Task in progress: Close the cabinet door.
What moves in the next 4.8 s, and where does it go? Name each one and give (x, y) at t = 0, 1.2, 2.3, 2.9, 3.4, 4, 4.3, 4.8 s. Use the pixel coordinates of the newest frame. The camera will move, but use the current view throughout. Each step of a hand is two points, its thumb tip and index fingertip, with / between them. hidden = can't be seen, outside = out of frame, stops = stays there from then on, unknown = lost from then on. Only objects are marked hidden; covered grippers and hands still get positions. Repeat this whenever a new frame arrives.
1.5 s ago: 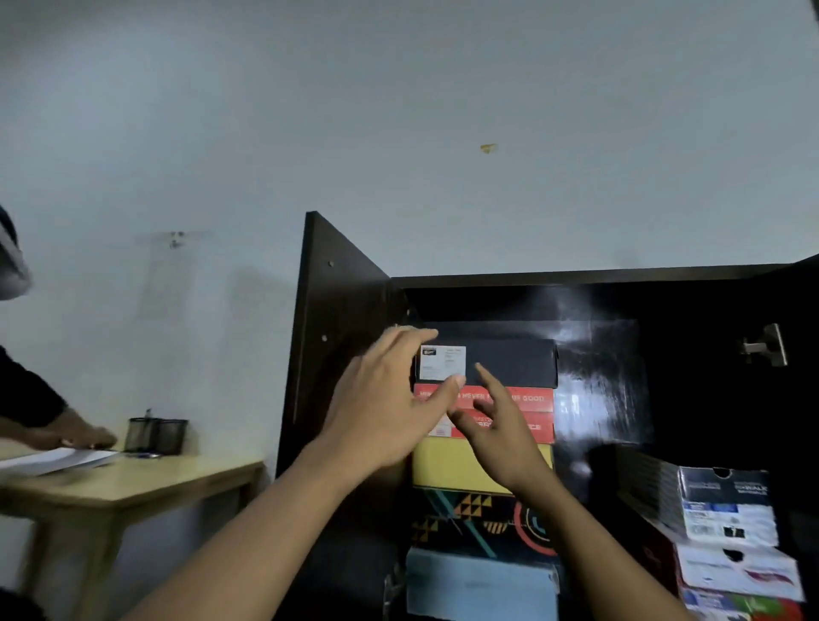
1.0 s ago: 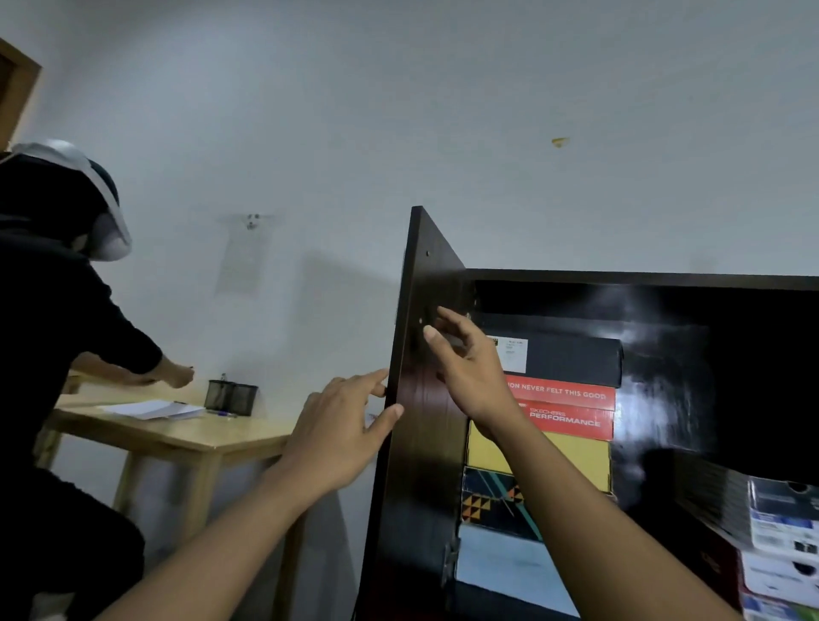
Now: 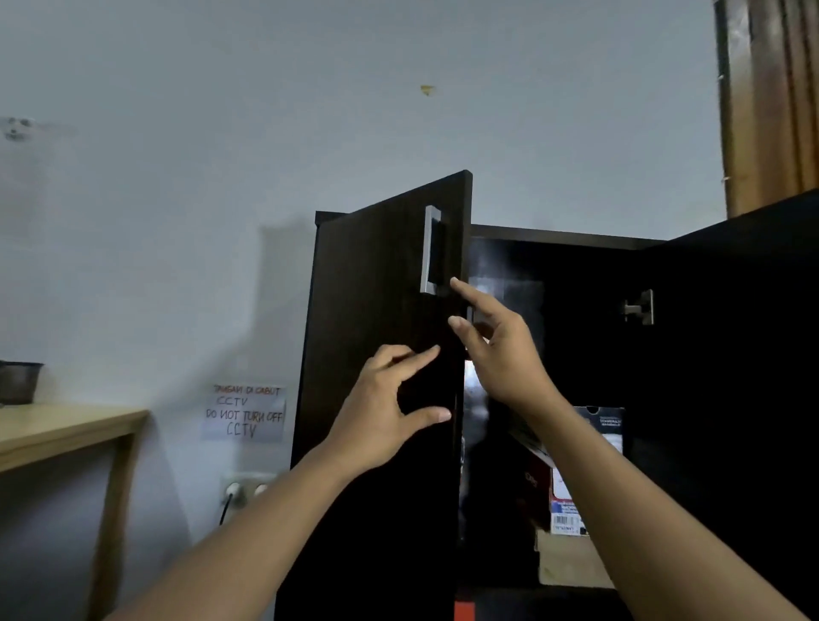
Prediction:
dark wooden cabinet door: (381, 423) (381, 411) outside stops
dark wooden cabinet door: (742, 410) (742, 410) (757, 486) (615, 439) (568, 428) (566, 440) outside outside
left hand: (449, 410)/(437, 341) (415, 419)/(420, 364) outside (617, 402)/(614, 330) (507, 404)/(499, 335) (488, 427)/(487, 362) (497, 469)/(484, 399) outside
right hand: (453, 319)/(451, 278) (468, 383)/(479, 338) outside (608, 458)/(620, 395) (509, 435)/(550, 377) (517, 454)/(534, 390) (527, 497)/(539, 434) outside

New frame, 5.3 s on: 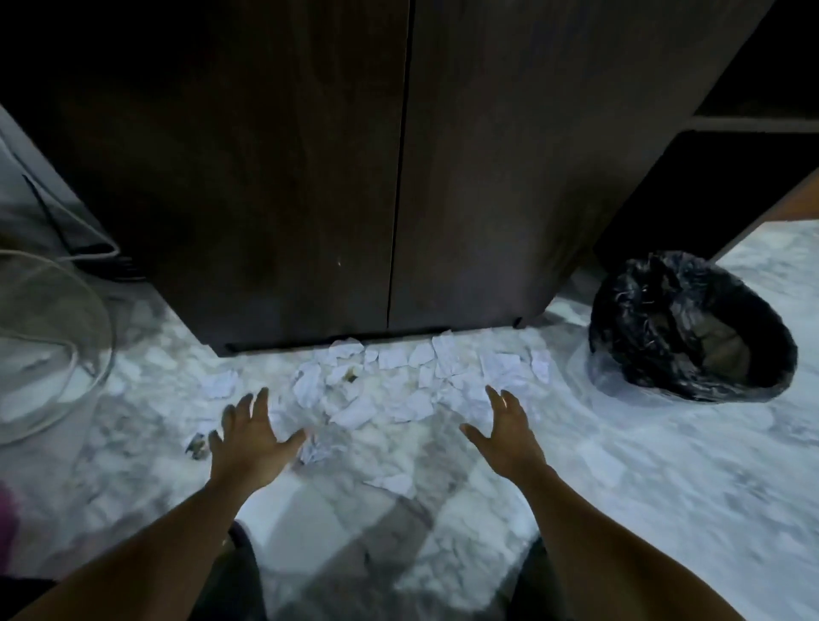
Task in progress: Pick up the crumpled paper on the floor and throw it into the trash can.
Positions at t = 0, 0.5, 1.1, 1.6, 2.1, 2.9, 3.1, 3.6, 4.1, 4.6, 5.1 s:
handful of crumpled white paper scraps: (326, 391) (326, 391) (326, 391) (318, 403) (314, 443) (304, 460) (316, 464) (328, 456) (325, 455) (324, 457) (324, 450)
handful of crumpled white paper scraps: (403, 378) (403, 378) (403, 378) (375, 391) (378, 438) (365, 446) (366, 448) (373, 442) stops
left hand: (308, 424)/(262, 385) (329, 443)/(287, 406) (318, 440)/(264, 394) (348, 387)/(338, 357) (318, 482)/(300, 397) (281, 533)/(299, 429) (326, 522)/(329, 429) (351, 475)/(342, 447) (349, 464)/(345, 428) (339, 456)/(337, 428) (338, 453)/(337, 430)
right hand: (462, 423)/(491, 385) (369, 474)/(409, 406) (363, 418)/(383, 378) (358, 373)/(361, 354) (379, 465)/(395, 395) (359, 489)/(365, 409) (355, 488)/(361, 406) (356, 481)/(365, 401) (359, 456)/(361, 416) (367, 455)/(354, 421) (355, 466)/(359, 436)

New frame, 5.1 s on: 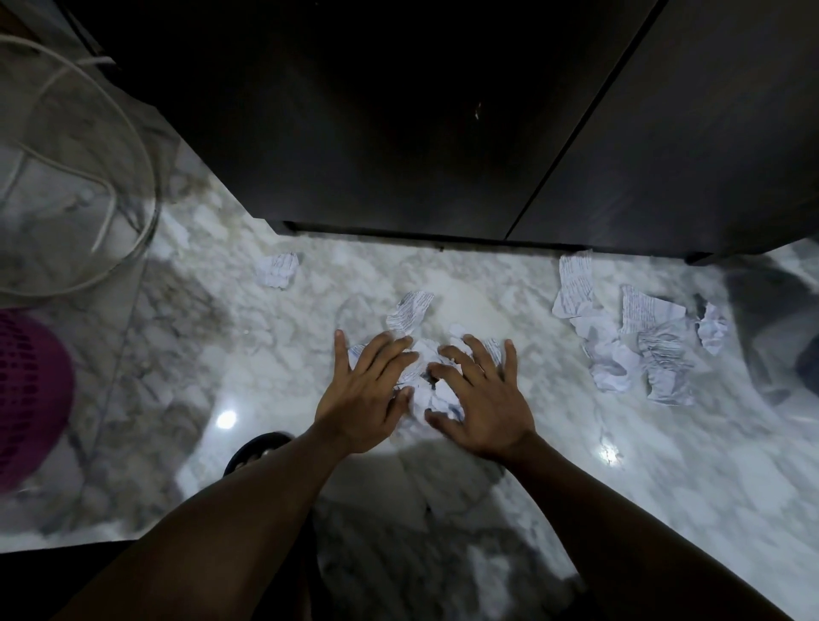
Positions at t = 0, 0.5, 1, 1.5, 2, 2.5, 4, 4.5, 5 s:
handful of crumpled white paper scraps: (390, 378) (394, 390) (397, 396) (394, 385) (395, 379) (385, 367) (367, 369) (308, 309) (341, 340)
left hand: (407, 387)/(409, 356) (400, 395)/(425, 358) (402, 392)/(427, 357) (404, 383)/(412, 350) (425, 410)/(406, 357) (416, 359)/(402, 356) (394, 371)/(378, 347) (328, 298)/(322, 299) (364, 324)/(349, 317)
right hand: (426, 407)/(435, 368) (449, 392)/(454, 341) (453, 377)/(446, 345) (426, 421)/(430, 369) (447, 395)/(445, 369) (450, 391)/(436, 349) (459, 395)/(442, 364) (461, 394)/(445, 365) (435, 398)/(444, 365)

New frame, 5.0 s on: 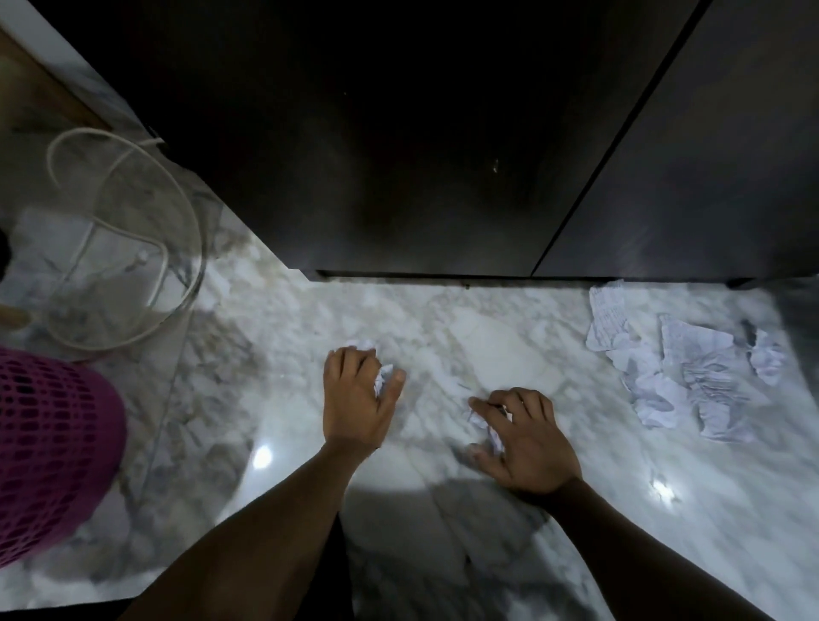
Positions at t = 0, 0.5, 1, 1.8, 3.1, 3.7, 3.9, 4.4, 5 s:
handful of crumpled white paper scraps: (372, 382) (403, 419) (401, 418) (406, 427) (410, 426) (411, 444) (419, 398) (558, 286) outside
handful of crumpled white paper scraps: (499, 425) (504, 417) (503, 422) (504, 438) (509, 427) (502, 423) (504, 403) (723, 292) outside
left hand: (394, 365)/(379, 358) (411, 407)/(417, 390) (411, 410)/(416, 378) (438, 413)/(416, 417) (430, 417)/(425, 405) (460, 446)/(433, 424) (470, 396)/(433, 399) (695, 307)/(626, 312) unknown
right hand: (468, 440)/(476, 404) (489, 419)/(484, 410) (500, 428)/(474, 388) (468, 485)/(460, 400) (486, 425)/(479, 393) (484, 417)/(484, 412) (491, 393)/(490, 389) (787, 291)/(782, 269) unknown

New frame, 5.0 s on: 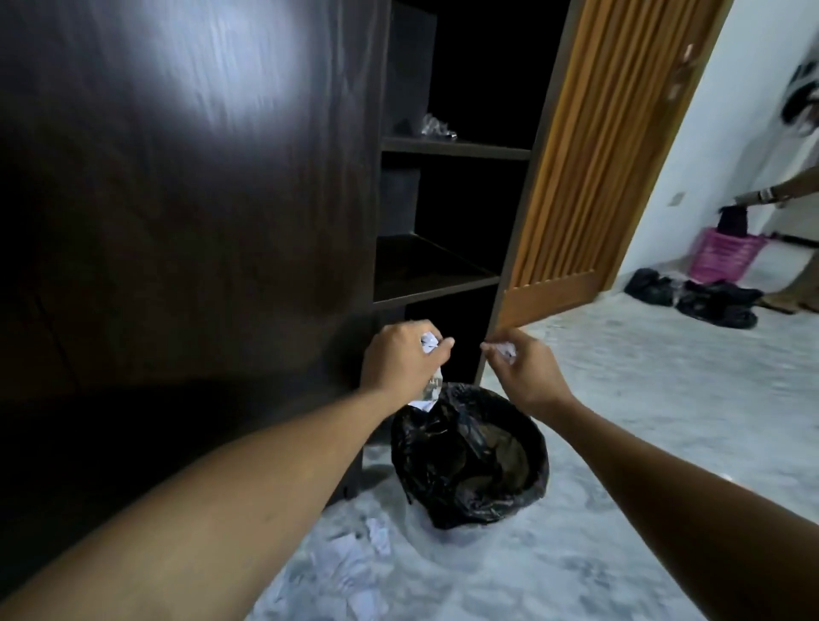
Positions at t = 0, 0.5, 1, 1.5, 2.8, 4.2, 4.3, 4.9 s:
handful of crumpled white paper scraps: (425, 359) (470, 474) stops
handful of crumpled white paper scraps: (508, 352) (486, 447) stops
wad of crumpled printed paper: (288, 589) (288, 589) (288, 589) (288, 589) (283, 605) (280, 619) (279, 620) (280, 570)
wad of crumpled printed paper: (354, 567) (354, 567) (354, 567) (354, 567) (366, 576) (365, 586) (364, 587) (386, 554)
left hand: (449, 340)/(435, 350) (462, 352)/(469, 385) (419, 370)/(401, 359) (318, 612)/(287, 528) (300, 605)/(299, 607) (291, 601)/(288, 600) (291, 604)/(289, 602) (293, 553)/(296, 562)
right hand: (485, 344)/(488, 346) (506, 356)/(491, 382) (451, 331)/(451, 352) (340, 594)/(370, 517) (353, 587)/(345, 575) (352, 581)/(354, 585) (350, 582)/(354, 586) (362, 542)/(371, 562)

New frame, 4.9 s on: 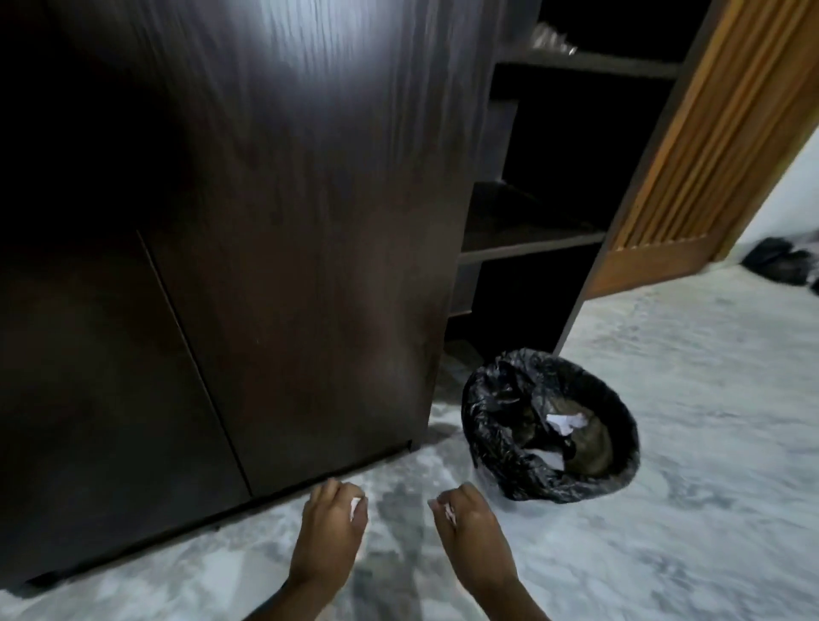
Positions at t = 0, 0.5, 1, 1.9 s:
wad of crumpled printed paper: (349, 510) (538, 297) (530, 399) (564, 417)
wad of crumpled printed paper: (453, 515) (690, 298) (603, 392) (598, 406)
left hand: (363, 497)/(364, 505) (559, 290)/(551, 283) (545, 394)/(537, 383) (553, 392)/(540, 365)
right hand: (429, 499)/(437, 518) (667, 282)/(672, 291) (585, 390)/(590, 399) (598, 341)/(571, 363)

